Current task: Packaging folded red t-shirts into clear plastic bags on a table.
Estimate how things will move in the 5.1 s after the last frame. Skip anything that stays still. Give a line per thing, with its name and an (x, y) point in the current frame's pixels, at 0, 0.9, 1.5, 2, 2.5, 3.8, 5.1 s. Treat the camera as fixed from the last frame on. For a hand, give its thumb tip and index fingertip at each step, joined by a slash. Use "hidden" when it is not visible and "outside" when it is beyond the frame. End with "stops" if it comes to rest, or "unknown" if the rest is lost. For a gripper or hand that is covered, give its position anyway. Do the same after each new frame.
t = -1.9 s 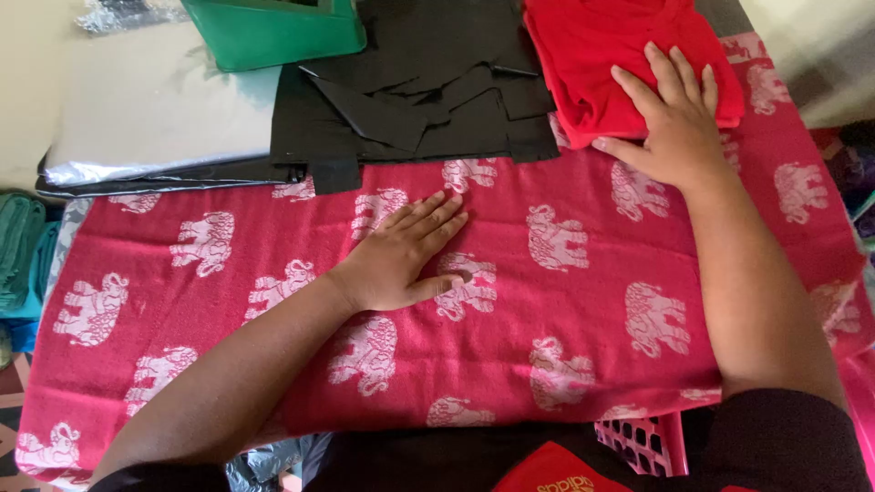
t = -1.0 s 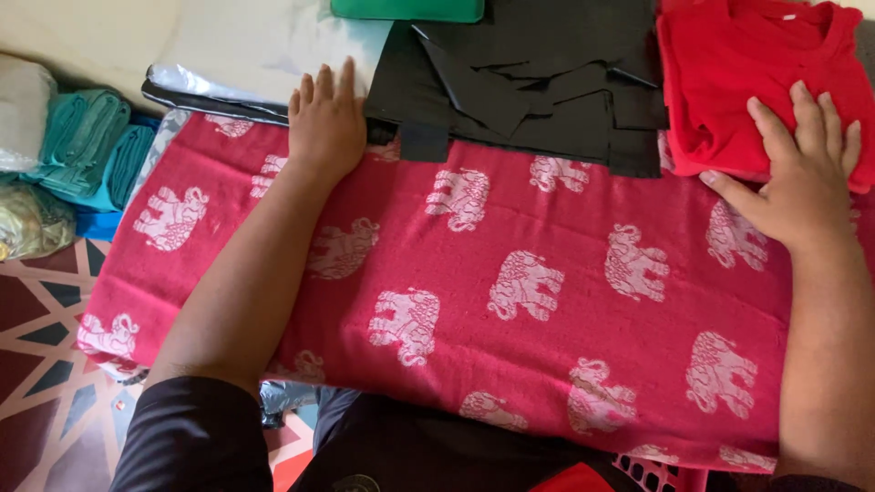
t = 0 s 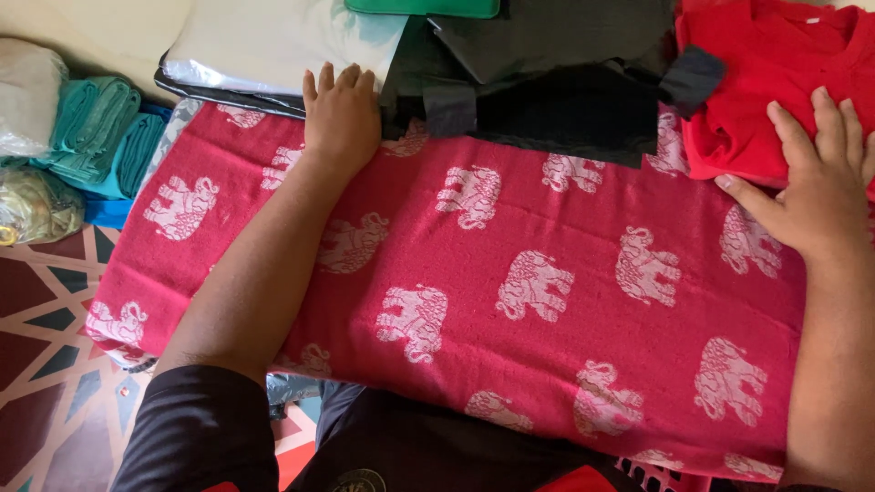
clear plastic bag: (284, 41) (284, 38) (280, 33) (277, 36) (268, 25) (310, 33) (305, 125)
green tape dispenser: (421, 8) (421, 8) (421, 8) (421, 8) outside outside outside
left hand: (371, 96)/(371, 75) (348, 66)/(348, 73) (349, 48)/(349, 57) (350, 57)/(348, 62) (352, 54)/(357, 55) (341, 72)/(327, 87) (303, 92)/(304, 60)
right hand: (724, 186)/(772, 105) (724, 186)/(773, 104) (720, 188)/(773, 102) (695, 168)/(737, 105) outside outside (349, 250)/(350, 259)

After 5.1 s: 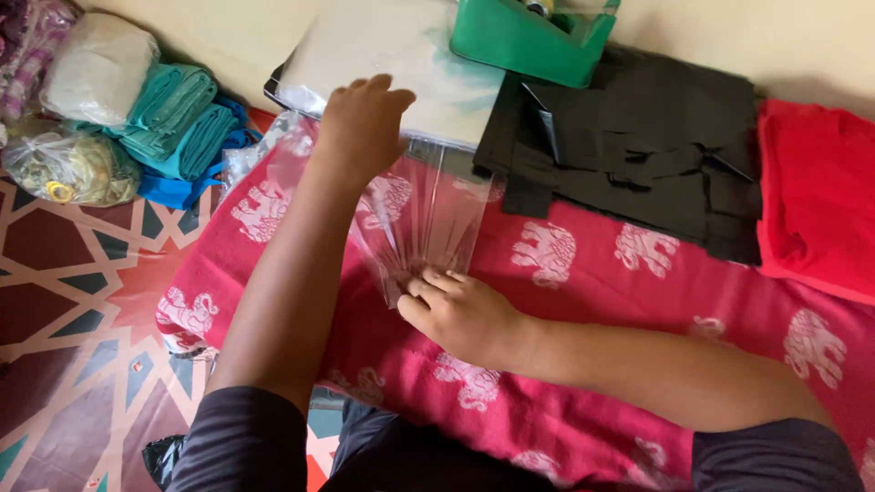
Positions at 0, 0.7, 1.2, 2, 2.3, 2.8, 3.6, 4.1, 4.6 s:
clear plastic bag: (403, 178) (443, 295) (415, 339) (543, 365) (573, 368) (581, 330) (563, 276) (566, 254) (545, 243)
left hand: (396, 139)/(403, 111) (368, 123)/(366, 120) (473, 262)/(421, 196) (425, 305)/(359, 259) (434, 302)/(422, 270) (450, 206)/(461, 178) (388, 138)/(387, 140) (517, 169)/(482, 117) (527, 197)/(482, 138)
right hand: (417, 300)/(416, 308) (459, 457)/(456, 447) (525, 238)/(507, 234) (650, 383)/(640, 371) (660, 305)/(674, 281) (688, 293)/(699, 255) (736, 268)/(730, 251) (724, 277)/(722, 255) (824, 289)/(826, 264)

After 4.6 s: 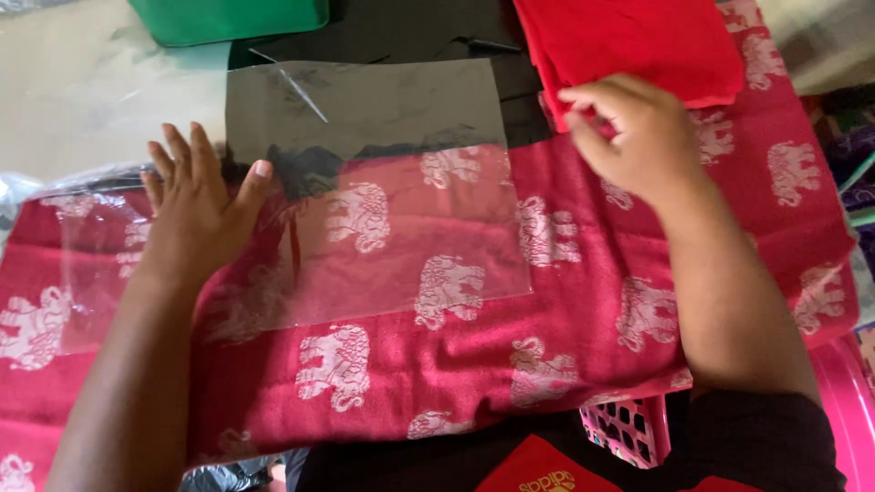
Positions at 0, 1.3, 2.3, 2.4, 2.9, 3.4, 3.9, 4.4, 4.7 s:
clear plastic bag: (301, 205) (285, 193) (263, 218) (263, 218) (263, 218) (256, 238) (258, 219) (233, 232) (219, 242)
folded red crew-neck t-shirt: (629, 41) (620, 78) (605, 172) (604, 170) (607, 174) (610, 156) (586, 127) (574, 162) (568, 187)
left hand: (263, 166)/(194, 122) (279, 179)/(196, 114) (421, 233)/(422, 172) (482, 275)/(486, 250) (574, 221)/(572, 201) (502, 192)/(453, 177) (462, 209)/(452, 198) (453, 193)/(436, 205) (439, 184)/(445, 181)
right hand: (572, 116)/(564, 92) (686, 120)/(672, 78) (634, 123)/(646, 80) (625, 125)/(641, 86) (623, 184)/(629, 112) (632, 195)/(619, 143) (604, 155)/(603, 117) (606, 200)/(604, 160) (605, 226)/(584, 176)

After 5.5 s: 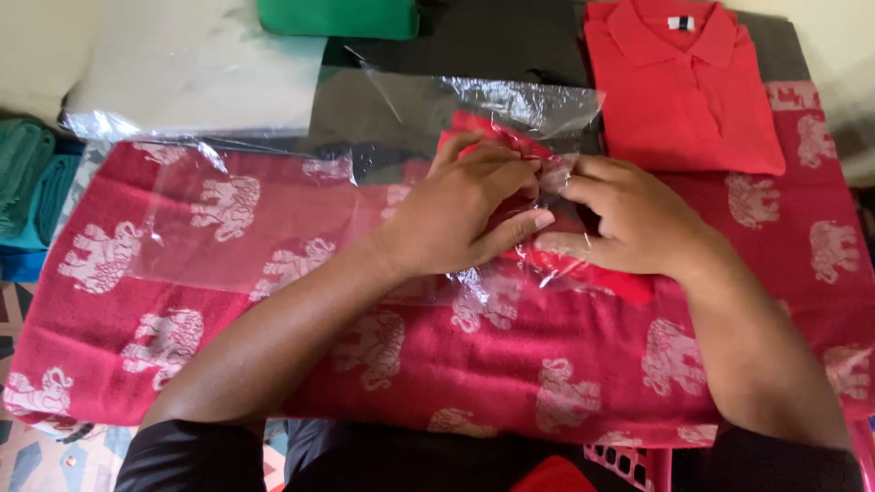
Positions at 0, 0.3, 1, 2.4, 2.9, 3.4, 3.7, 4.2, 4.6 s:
clear plastic bag: (362, 191) (373, 174) (379, 197) (384, 187) (384, 171) (384, 173) (391, 176) (449, 173) (476, 145)
folded red crew-neck t-shirt: (540, 205) (536, 210) (525, 232) (455, 254) (420, 202) (413, 203) (427, 209) (466, 229) (484, 178)
left hand: (550, 224)/(529, 201) (558, 257)/(564, 183) (571, 326)/(614, 295) (449, 375)/(386, 314) (402, 325)/(387, 325) (359, 316)/(332, 288) (372, 277)/(367, 281) (399, 285)/(370, 254) (412, 225)/(379, 199)
right hand: (541, 248)/(538, 188) (606, 188)/(569, 117) (602, 139)/(585, 121) (560, 267)/(538, 202) (527, 217)/(553, 178) (560, 158)/(558, 133) (520, 190)/(524, 187) (552, 281)/(549, 267) (566, 235)/(569, 237)

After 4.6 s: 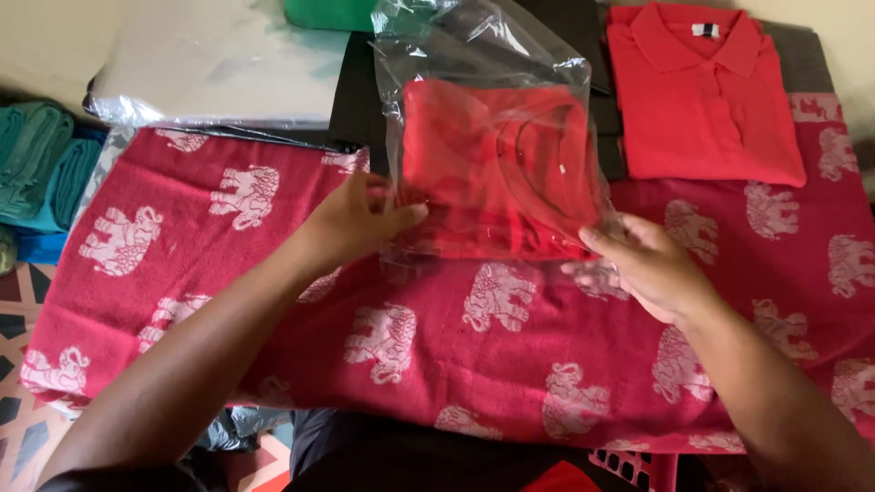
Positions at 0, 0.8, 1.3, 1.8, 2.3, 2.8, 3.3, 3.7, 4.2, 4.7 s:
clear plastic bag: (492, 137) (508, 82) (476, 202) (475, 215) (478, 202) (485, 159) (472, 232) (472, 239) (476, 229) (478, 230)
folded red crew-neck t-shirt: (499, 171) (508, 97) (474, 115) (478, 135) (477, 122) (477, 90) (462, 143) (469, 149) (466, 143) (467, 142)
left hand: (426, 216)/(392, 189) (418, 81)/(419, 94) (349, 320)/(330, 314) (408, 201)/(390, 213) (404, 171)/(395, 186) (385, 152)/(376, 203) (337, 303)/(351, 315) (444, 93)/(441, 56) (465, 121)/(453, 73) (439, 106)/(428, 58)
right hand: (581, 231)/(583, 233) (625, 120)/(613, 145) (624, 358)/(617, 373) (564, 220)/(568, 218) (561, 204)/(560, 213) (630, 203)/(619, 162) (627, 344)/(605, 269) (503, 142)/(519, 91) (470, 128)/(481, 77) (489, 122)/(498, 67)

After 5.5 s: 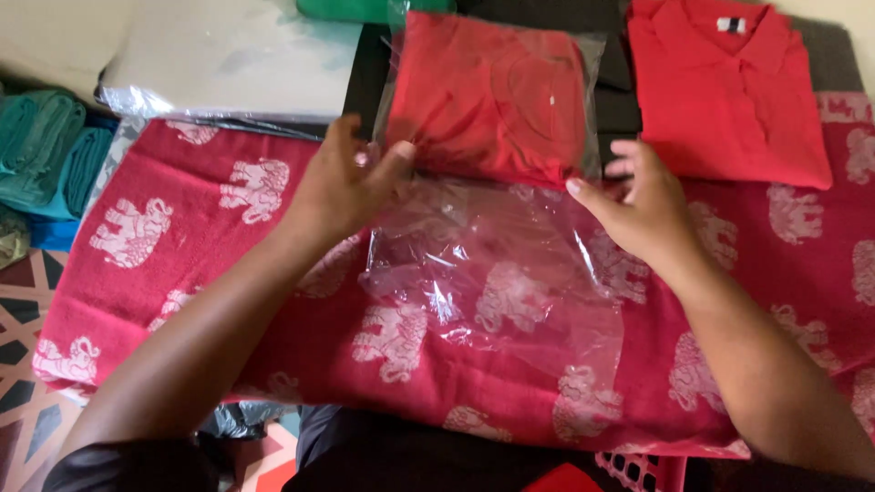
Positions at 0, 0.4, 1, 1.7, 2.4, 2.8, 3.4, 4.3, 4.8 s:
clear plastic bag: (492, 191) (490, 209) (491, 220) (490, 222) (484, 251) (482, 223) (483, 221) (487, 215) (494, 234)
folded red crew-neck t-shirt: (488, 98) (494, 114) (495, 119) (491, 114) (495, 127) (489, 106) (490, 107) (488, 112) (495, 126)
left hand: (410, 151)/(360, 121) (391, 350)/(400, 353) (362, 377)/(360, 395) (340, 410)/(339, 415) (478, 92)/(491, 57) (486, 94)/(478, 45) (432, 112)/(424, 82) (403, 147)/(389, 176) (418, 166)/(405, 192)
right hand: (572, 184)/(614, 148) (593, 302)/(588, 296) (629, 380)/(614, 343) (619, 429)/(604, 365) (570, 107)/(550, 90) (487, 105)/(500, 53) (555, 109)/(591, 54) (568, 168)/(575, 186) (561, 188)/(564, 200)

